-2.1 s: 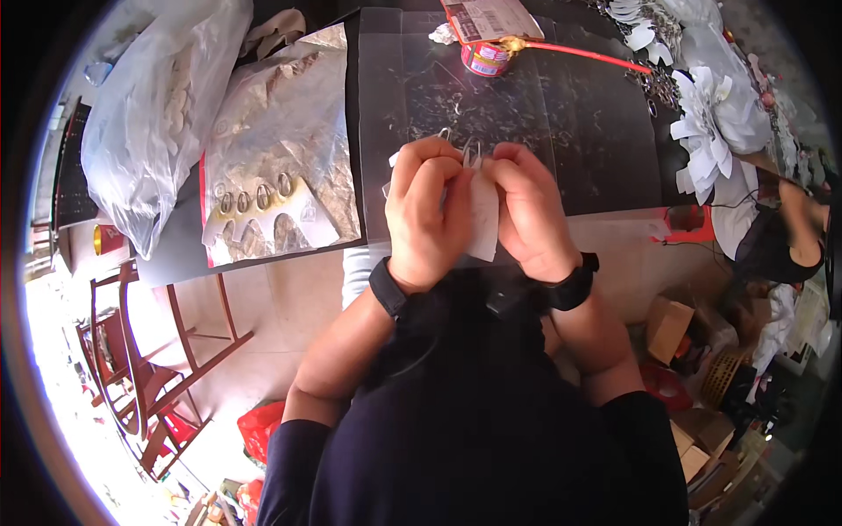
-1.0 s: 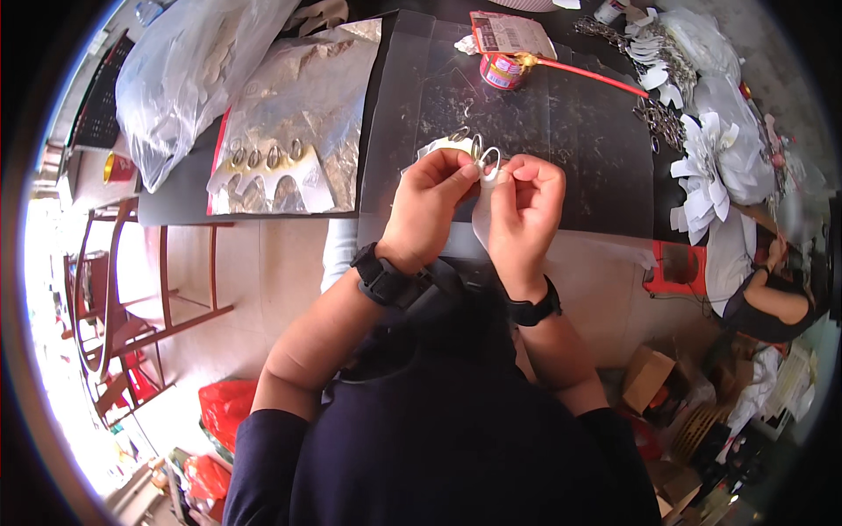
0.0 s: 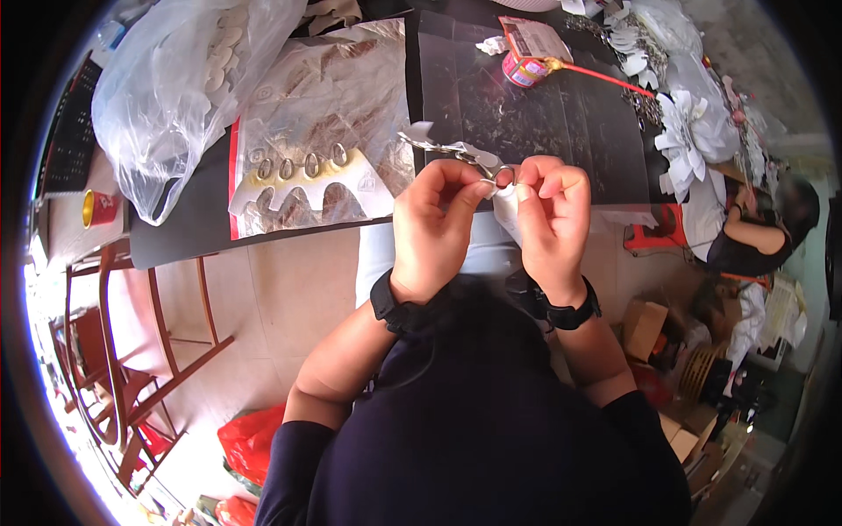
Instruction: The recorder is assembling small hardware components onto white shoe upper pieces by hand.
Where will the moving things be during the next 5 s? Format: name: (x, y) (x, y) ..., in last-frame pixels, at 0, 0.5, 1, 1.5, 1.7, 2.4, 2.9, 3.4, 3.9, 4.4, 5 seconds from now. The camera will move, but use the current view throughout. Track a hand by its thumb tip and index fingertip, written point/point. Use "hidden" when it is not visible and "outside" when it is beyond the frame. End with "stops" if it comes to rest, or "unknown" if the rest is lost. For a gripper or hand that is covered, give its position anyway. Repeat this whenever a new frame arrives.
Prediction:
white shoe upper piece with metal rings: (487, 171) (449, 203) (466, 229) (491, 227) (498, 217) (492, 191) (490, 213) (501, 206) (497, 223) (502, 225) (503, 230)
left hand: (481, 183)/(476, 182) (449, 217)/(448, 214) (475, 246)/(472, 246) (496, 237)/(473, 196) (494, 231)/(496, 208) (473, 184)/(476, 184) (481, 201)/(480, 197) (479, 194)/(476, 194) (495, 207)/(494, 204) (499, 223)/(497, 212) (498, 217)/(495, 211)
right hand: (516, 188)/(541, 189) (490, 227)/(509, 230) (512, 251)/(534, 251) (538, 236)/(556, 232) (538, 223)/(554, 214) (510, 183)/(521, 185) (510, 188)/(516, 176) (523, 174)/(508, 161) (520, 183)/(504, 163) (520, 189)/(513, 168) (519, 191)/(517, 170)

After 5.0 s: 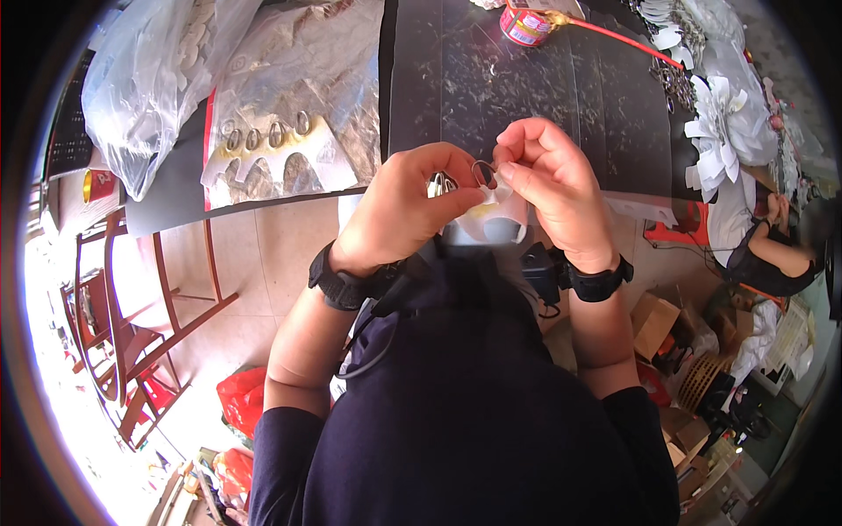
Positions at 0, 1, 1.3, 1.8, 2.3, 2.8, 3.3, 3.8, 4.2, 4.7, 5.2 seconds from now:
white shoe upper piece with metal rings: (479, 213) (480, 207) (468, 214) (476, 218) (474, 221) (473, 213) (473, 213) (479, 211) (484, 201) (470, 193) (450, 195)
left hand: (474, 197)/(473, 190) (477, 191)/(470, 148) (475, 201)/(452, 134) (472, 208)/(451, 143) (478, 208)/(454, 134) (477, 198)/(460, 146) (478, 201)/(472, 153) (481, 196)/(474, 146) (474, 186)/(479, 136) (462, 162)/(467, 128) (443, 148)/(437, 124)
right hand: (503, 169)/(502, 143) (505, 162)/(504, 145) (495, 186)/(488, 175) (484, 182)/(489, 171) (491, 175)/(489, 172) (493, 178)/(489, 171) (488, 179)/(483, 178) (495, 177)/(482, 174) (505, 182)/(482, 167) (497, 179)/(473, 160) (470, 189)/(455, 167)

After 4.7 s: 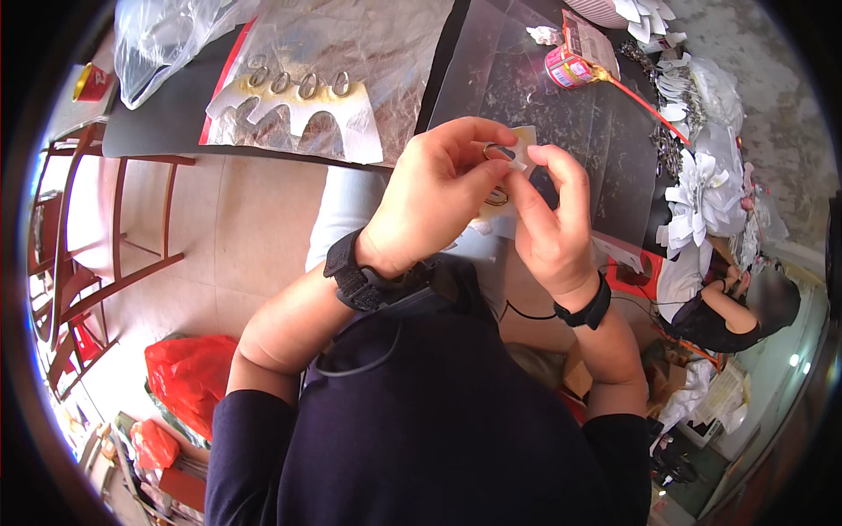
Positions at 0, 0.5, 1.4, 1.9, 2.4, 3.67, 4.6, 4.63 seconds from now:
white shoe upper piece with metal rings: (497, 200) (477, 197) (488, 184) (501, 179) (530, 165) (509, 153) (504, 150) (504, 149)
left hand: (502, 169)/(511, 141) (484, 152)/(483, 129) (484, 153)/(480, 123) (485, 157)/(461, 116) (471, 168)/(475, 142) (491, 152)/(487, 146) (483, 148)/(477, 138) (482, 146)/(476, 136)
right hand: (521, 194)/(511, 171) (494, 197)/(491, 172) (473, 208)/(497, 165) (500, 207)/(512, 169) (555, 166)/(566, 137) (508, 162)/(518, 126) (513, 152)/(519, 135) (512, 151)/(519, 134)

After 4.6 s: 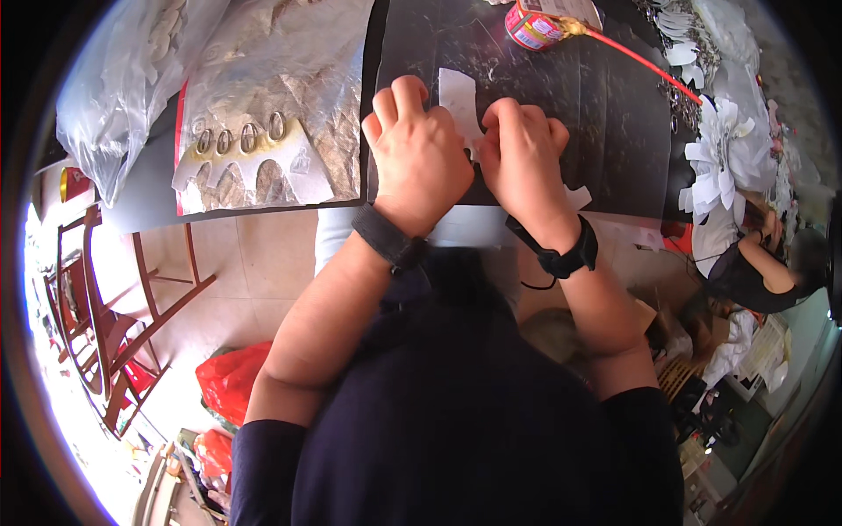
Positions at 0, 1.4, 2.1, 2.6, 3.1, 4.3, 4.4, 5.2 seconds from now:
white shoe upper piece with metal rings: (475, 139) (495, 158) (499, 159) (480, 145) (478, 144) (499, 187) (495, 188) (459, 185)
left hand: (450, 142)/(440, 132) (446, 136)/(459, 128) (455, 135)/(461, 130) (455, 138)/(461, 131) (440, 142)/(462, 129) (462, 163)/(456, 135) (462, 165)/(454, 136) (442, 178)/(465, 151)
right hand: (487, 139)/(487, 121) (478, 144)/(496, 110) (481, 140)/(505, 108) (483, 140)/(494, 103) (487, 139)/(491, 97) (501, 149)/(482, 141) (499, 151)/(479, 141) (511, 169)/(555, 92)

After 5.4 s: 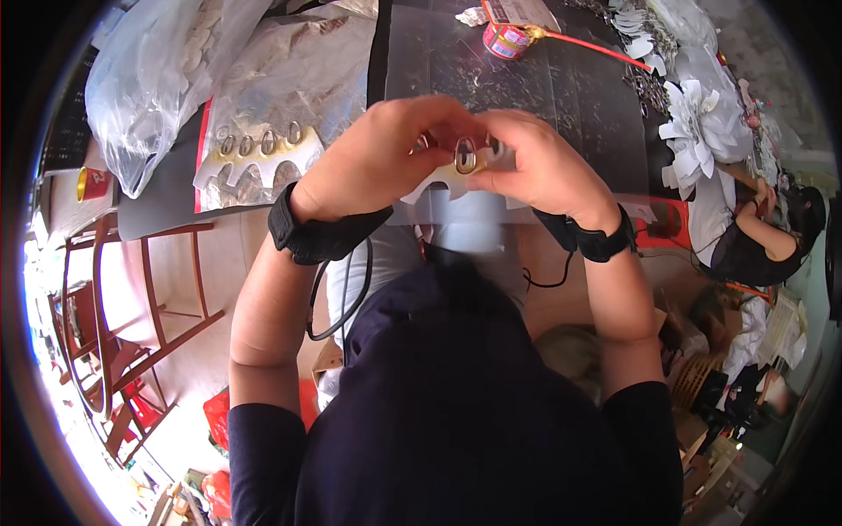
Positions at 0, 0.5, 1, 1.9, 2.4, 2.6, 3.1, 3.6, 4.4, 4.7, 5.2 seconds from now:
white shoe upper piece with metal rings: (450, 171) (442, 123) (433, 131) (407, 134) (534, 201) (477, 199) (461, 168) (452, 186) (430, 161) (432, 193) (433, 156)
left hand: (443, 152)/(465, 126) (425, 133)/(439, 128) (428, 153)/(423, 136) (436, 143)/(430, 125) (329, 134)/(504, 183) (455, 118)/(496, 140) (446, 119)/(469, 132) (441, 150)/(434, 150) (431, 155)/(414, 147) (436, 155)/(421, 153) (434, 164)/(417, 160)
right hand: (476, 176)/(460, 126) (445, 155)/(449, 131) (468, 142)/(460, 108) (455, 140)/(457, 130) (575, 174)/(582, 154) (537, 150)/(538, 145) (486, 146)/(484, 132) (466, 156)/(459, 153) (444, 160)/(450, 146) (453, 162)/(461, 153) (450, 165)/(454, 153)

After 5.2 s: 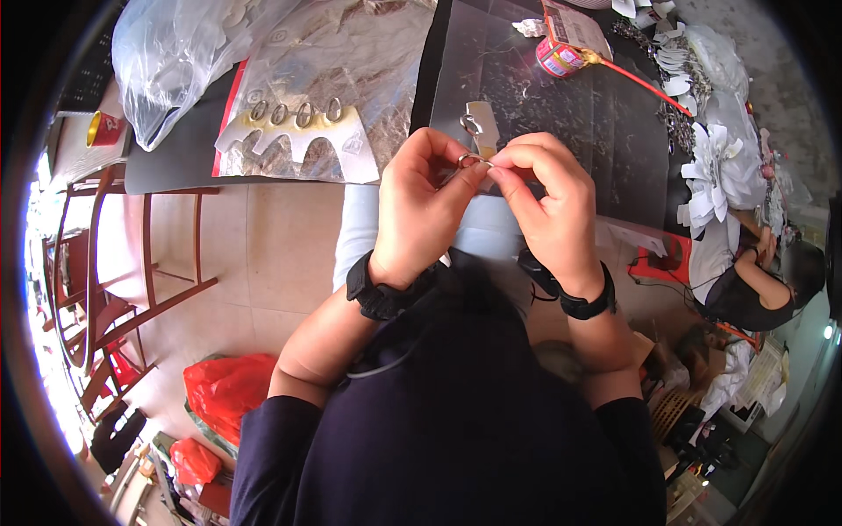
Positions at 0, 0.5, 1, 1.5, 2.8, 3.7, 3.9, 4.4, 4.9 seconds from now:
white shoe upper piece with metal rings: (482, 160) (478, 156) (484, 157) (471, 197) (510, 157) (506, 155) (509, 155) (504, 154) (504, 167)
left hand: (480, 168)/(465, 161) (475, 163)/(462, 149) (475, 168)/(467, 155) (467, 182)/(466, 167) (494, 155)/(485, 142) (483, 142)/(485, 125) (496, 146)/(503, 141) (485, 135)/(484, 126) (485, 142)/(487, 138)
right hand: (497, 172)/(505, 162) (499, 160)/(506, 151) (500, 158)/(507, 155) (502, 180)/(491, 154) (523, 149)/(519, 147) (521, 152)/(518, 151) (524, 149)/(523, 147) (518, 152)/(519, 151) (524, 177)/(524, 168)

